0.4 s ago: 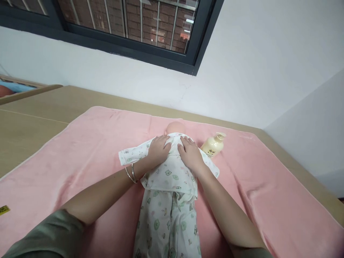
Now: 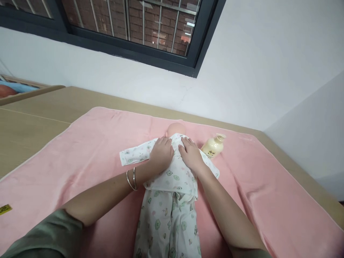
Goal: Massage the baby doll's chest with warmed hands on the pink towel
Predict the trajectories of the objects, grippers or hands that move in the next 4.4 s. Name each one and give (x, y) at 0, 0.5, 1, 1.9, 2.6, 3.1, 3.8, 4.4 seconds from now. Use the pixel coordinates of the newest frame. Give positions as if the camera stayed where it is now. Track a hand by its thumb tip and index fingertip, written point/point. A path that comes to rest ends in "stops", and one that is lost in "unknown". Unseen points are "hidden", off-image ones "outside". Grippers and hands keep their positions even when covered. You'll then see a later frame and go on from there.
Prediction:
left hand: (171, 147)/(173, 141) (169, 144)/(170, 143) (171, 145)/(171, 143) (171, 145)/(171, 141) (176, 156)/(173, 144) (170, 144)/(170, 138) stops
right hand: (180, 144)/(181, 137) (176, 153)/(173, 144) (179, 149)/(180, 140) (177, 148)/(176, 141) (178, 144)/(179, 137) (175, 152)/(174, 143) stops

